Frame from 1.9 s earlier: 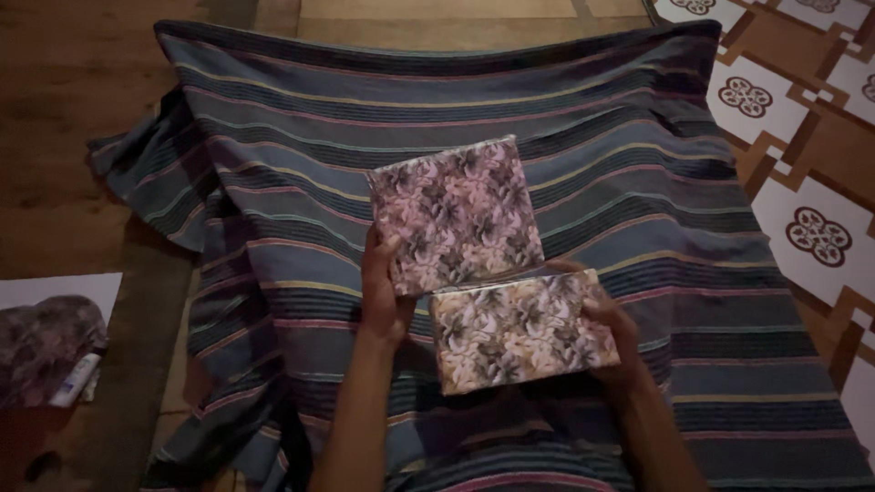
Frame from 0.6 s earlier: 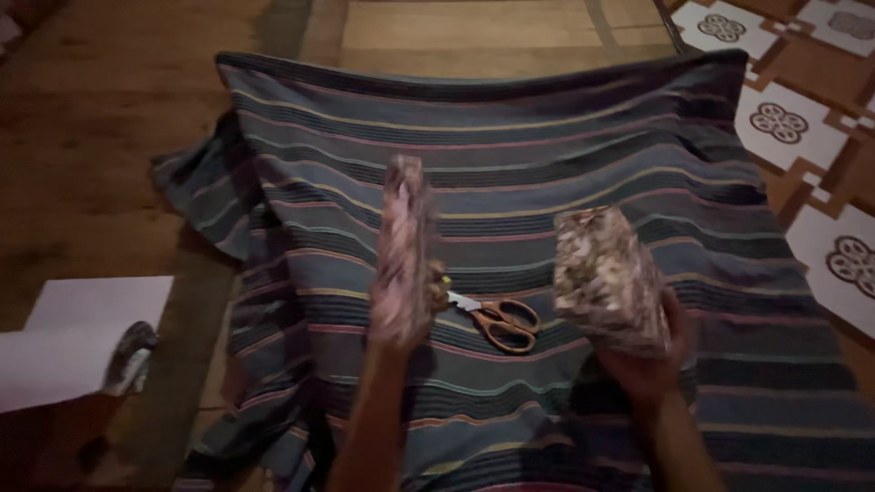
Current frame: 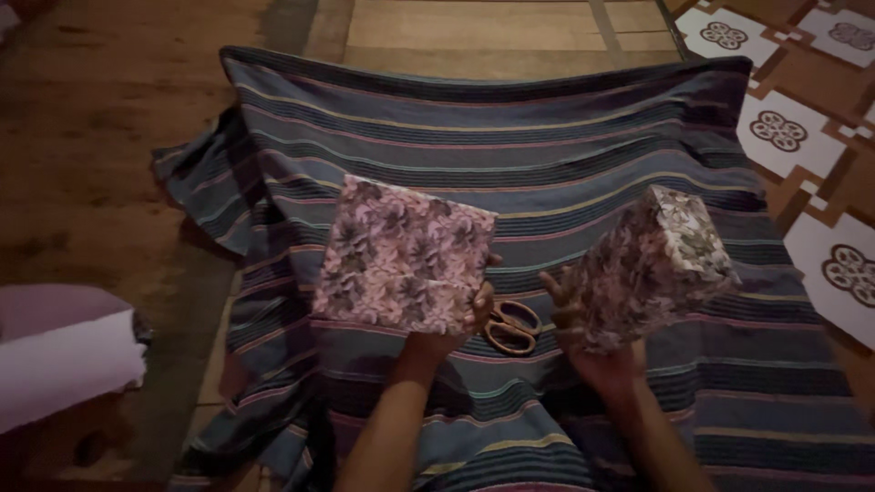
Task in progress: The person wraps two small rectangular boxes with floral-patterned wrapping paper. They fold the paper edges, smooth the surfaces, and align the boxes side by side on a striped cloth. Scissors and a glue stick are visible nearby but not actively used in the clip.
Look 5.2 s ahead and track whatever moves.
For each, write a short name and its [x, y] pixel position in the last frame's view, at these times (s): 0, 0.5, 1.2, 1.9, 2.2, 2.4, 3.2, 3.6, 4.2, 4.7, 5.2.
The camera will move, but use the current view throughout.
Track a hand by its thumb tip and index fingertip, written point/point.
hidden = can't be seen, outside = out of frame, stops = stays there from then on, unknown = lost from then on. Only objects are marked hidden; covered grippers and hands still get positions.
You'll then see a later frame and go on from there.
wide flat floral-wrapped box: [406, 256] [418, 248] [429, 205] [450, 227] [454, 233] [460, 246] [474, 254] [442, 234] stops
narrow thick floral-wrapped box: [652, 268] [573, 265] [591, 260] [551, 286] [566, 287] [566, 287] [569, 292] [556, 301] [573, 296] [566, 294] [589, 288]
left hand: [435, 260]/[494, 261] [426, 273]/[472, 259] [403, 255]/[412, 245] [413, 253]/[416, 253] [414, 276]/[392, 256] [411, 282]/[394, 260] [417, 287]/[431, 262] [400, 283]/[404, 256] [395, 287]/[403, 254] [382, 288]/[395, 259] [384, 288]/[400, 258]
right hand: [611, 284]/[558, 270] [613, 283]/[579, 268] [586, 319]/[584, 286] [583, 307]/[569, 294] [609, 296]/[603, 313] [604, 298]/[578, 292] [600, 291]/[574, 284] [584, 300]/[587, 282] [616, 308]/[603, 285] [612, 295]/[599, 284] [642, 290]/[597, 276]

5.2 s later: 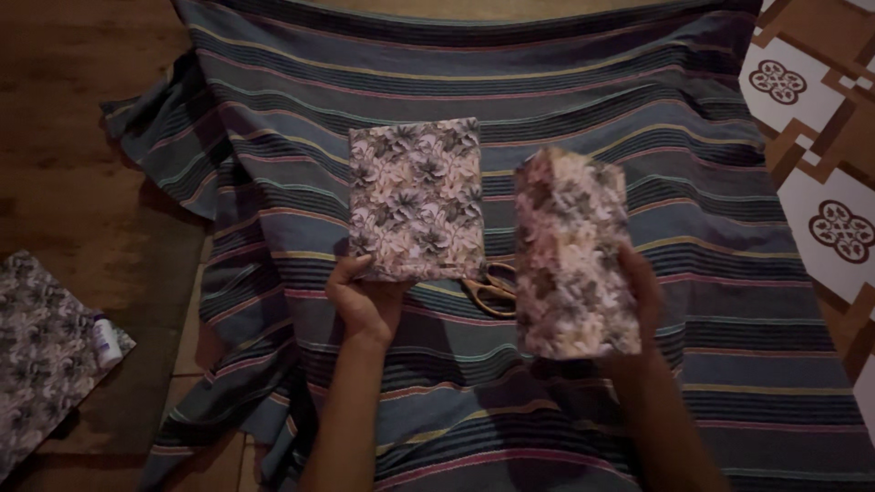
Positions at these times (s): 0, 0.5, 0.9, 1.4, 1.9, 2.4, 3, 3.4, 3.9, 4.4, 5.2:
wide flat floral-wrapped box: [416, 201] [427, 205] [432, 208] [432, 212] [384, 193] [392, 186] [448, 249] [433, 215] [431, 220] [420, 227] [414, 231]
narrow thick floral-wrapped box: [576, 254] [603, 255] [576, 258] [570, 257] [579, 220] [570, 237] [582, 274] [581, 262] [571, 259] [573, 263] [587, 251]
left hand: [362, 259]/[378, 227] [371, 259]/[373, 221] [363, 249]/[374, 216] [368, 251]/[382, 230] [406, 256]/[397, 227] [397, 258]/[385, 221] [414, 251]/[448, 252] [388, 257]/[447, 248] [378, 246]/[436, 224] [328, 250]/[387, 215] [320, 198]/[366, 189]
right hand: [629, 255]/[584, 242] [659, 254]/[611, 235] [629, 257]/[586, 244] [616, 257]/[582, 244] [604, 255]/[590, 255] [595, 261]/[586, 260] [594, 260]/[566, 236] [609, 256]/[573, 236] [633, 259]/[577, 241] [624, 261]/[575, 238] [626, 247]/[597, 240]

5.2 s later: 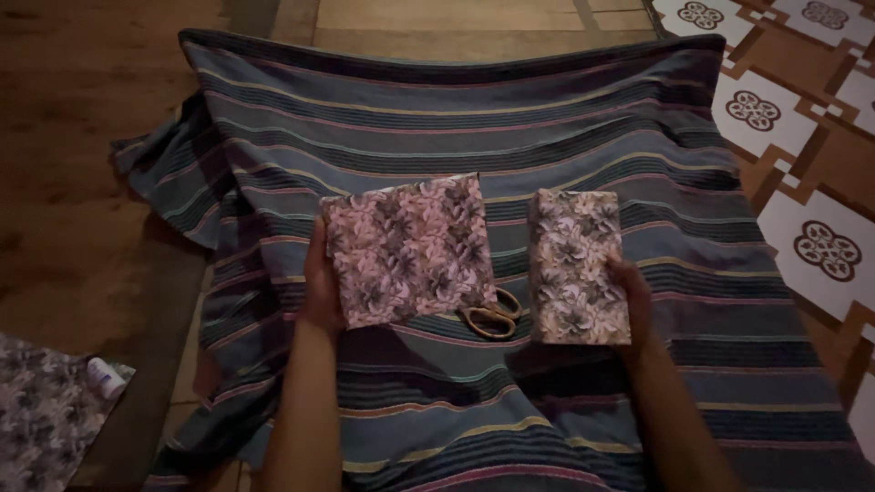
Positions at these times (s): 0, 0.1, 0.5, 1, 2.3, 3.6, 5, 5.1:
wide flat floral-wrapped box: [409, 250] [408, 248] [404, 243] [433, 221] [379, 261] [421, 223] [430, 222] [416, 215]
narrow thick floral-wrapped box: [580, 267] [579, 265] [573, 263] [585, 266] [567, 265] [568, 269] [548, 247] [566, 251]
left hand: [317, 219]/[362, 209] [314, 221]/[358, 210] [326, 233]/[357, 219] [364, 240]/[398, 226] [351, 276]/[389, 255] [377, 247]/[374, 231] [417, 276]/[418, 274] [414, 277]/[417, 280]
right hand: [618, 261]/[590, 255] [617, 261]/[587, 255] [616, 254]/[598, 246] [599, 250]/[556, 238] [601, 269]/[568, 249] [610, 268]/[576, 251] [552, 294]/[587, 259] [564, 290]/[579, 266]

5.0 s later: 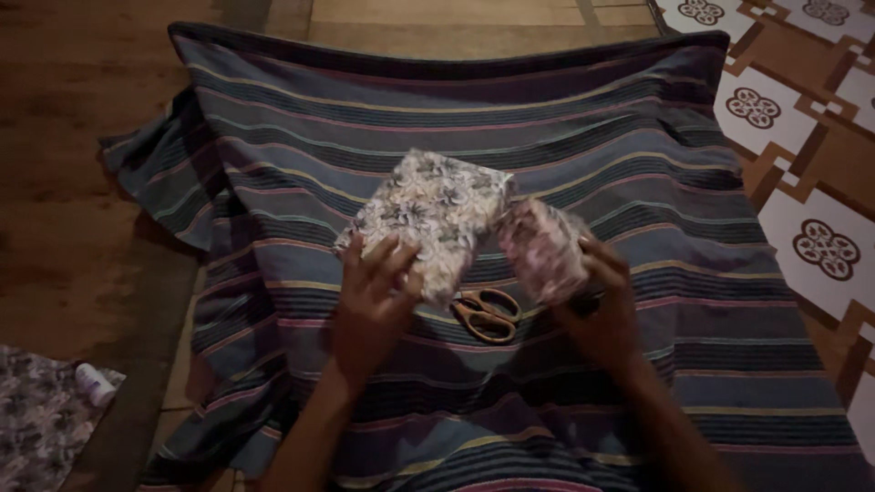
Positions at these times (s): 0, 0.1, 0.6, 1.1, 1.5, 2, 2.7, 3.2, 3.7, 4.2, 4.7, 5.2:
wide flat floral-wrapped box: [425, 224] [412, 216] [400, 217] [434, 215] [448, 268] [501, 246] [486, 261] [473, 235] [486, 242] [472, 241] [477, 242] [468, 240]
narrow thick floral-wrapped box: [544, 249] [562, 253] [556, 242] [527, 246] [534, 275] [543, 267] [527, 279] [520, 256] [532, 281] [512, 283] [515, 283] [508, 253]
left hand: [413, 278]/[413, 277] [410, 279]/[412, 282] [421, 283]/[429, 276] [412, 262]/[394, 237] [438, 257]/[418, 232] [473, 254]/[486, 216] [461, 265]/[466, 233] [449, 268]/[459, 238] [457, 288]/[464, 225] [431, 263]/[454, 226] [451, 257]/[451, 226] [449, 266]/[451, 228]
right hand: [548, 296]/[583, 262] [560, 291]/[575, 268] [543, 283]/[527, 265] [540, 287]/[564, 243] [568, 264]/[554, 275] [562, 257]/[519, 241] [545, 250]/[543, 235] [514, 264]/[538, 228] [546, 263]/[534, 254] [510, 285]/[517, 246] [525, 286]/[517, 251] [523, 296]/[526, 244]

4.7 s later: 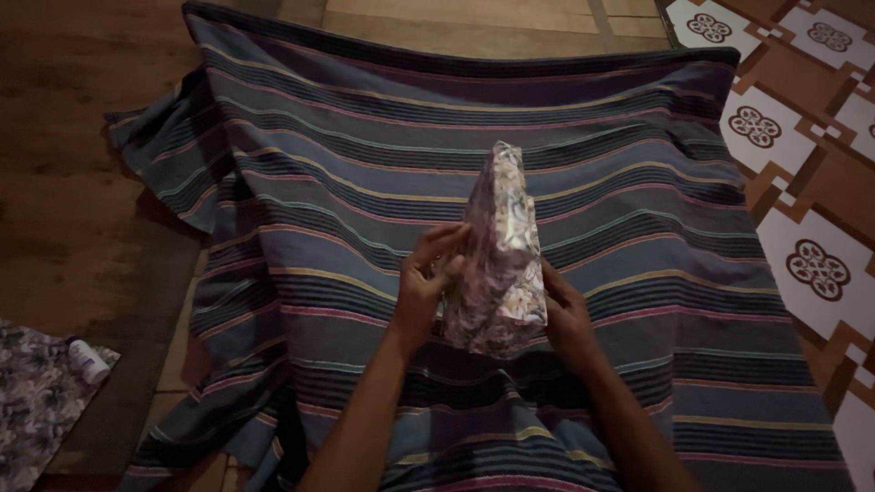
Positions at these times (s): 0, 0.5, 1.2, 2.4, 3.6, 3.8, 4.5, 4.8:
wide flat floral-wrapped box: [492, 243] [481, 241] [466, 279] [493, 260] [479, 275] [459, 246] stops
narrow thick floral-wrapped box: [524, 287] [519, 257] [514, 259] [543, 230] [571, 217] [614, 228] [554, 272] [557, 272]
left hand: [465, 258]/[466, 226] [461, 266]/[464, 228] [460, 268]/[462, 249] [469, 271]/[476, 241] [444, 286]/[448, 242] [403, 268]/[424, 230] [384, 263]/[414, 227] [390, 268]/[415, 232]
right hand: [535, 291]/[527, 255] [531, 301]/[537, 249] [534, 304]/[534, 248] [545, 301]/[556, 256] [557, 273]/[593, 235] [638, 264]/[661, 225] [599, 269]/[577, 253] [601, 270]/[576, 253]

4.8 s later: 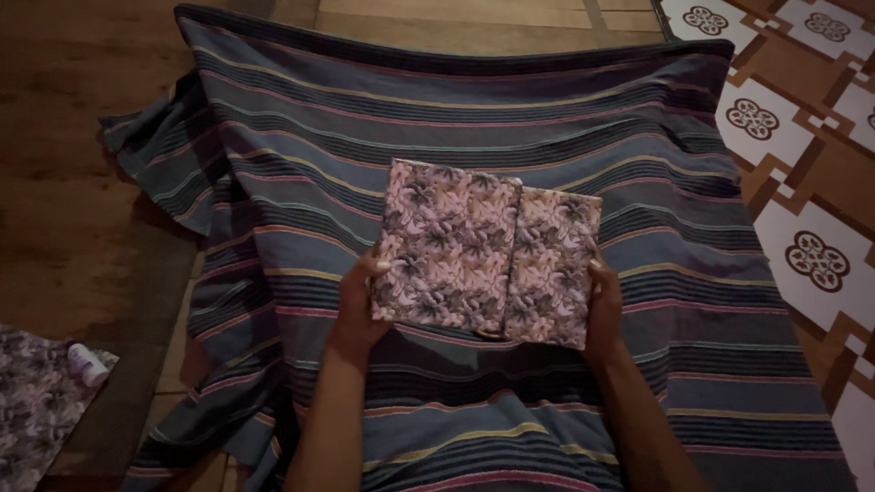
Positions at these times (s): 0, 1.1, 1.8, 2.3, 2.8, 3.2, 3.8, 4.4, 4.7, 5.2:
wide flat floral-wrapped box: [447, 246] [450, 246] [420, 199] [429, 193] [435, 202] [430, 211] [398, 196] [405, 197] [413, 199] [421, 192]
narrow thick floral-wrapped box: [552, 268] [553, 265] [539, 259] [525, 265] [529, 267] [524, 270] [537, 259] [562, 231] stops
left hand: [383, 266]/[408, 230] [388, 245]/[416, 233] [390, 240]/[384, 218] [405, 245]/[391, 219] [414, 253]/[397, 227] [400, 247]/[391, 228] [379, 248]/[380, 245] [395, 256]/[401, 252] [398, 256]/[400, 254] [406, 247]/[411, 247]
right hand: [595, 265]/[571, 248] [592, 253]/[570, 237] [582, 267]/[569, 255] [565, 271]/[549, 252] [568, 273]/[557, 242] [565, 275]/[557, 239] [574, 277]/[565, 271] [579, 270]/[574, 266] [576, 271]/[577, 275] [576, 266]/[563, 241]

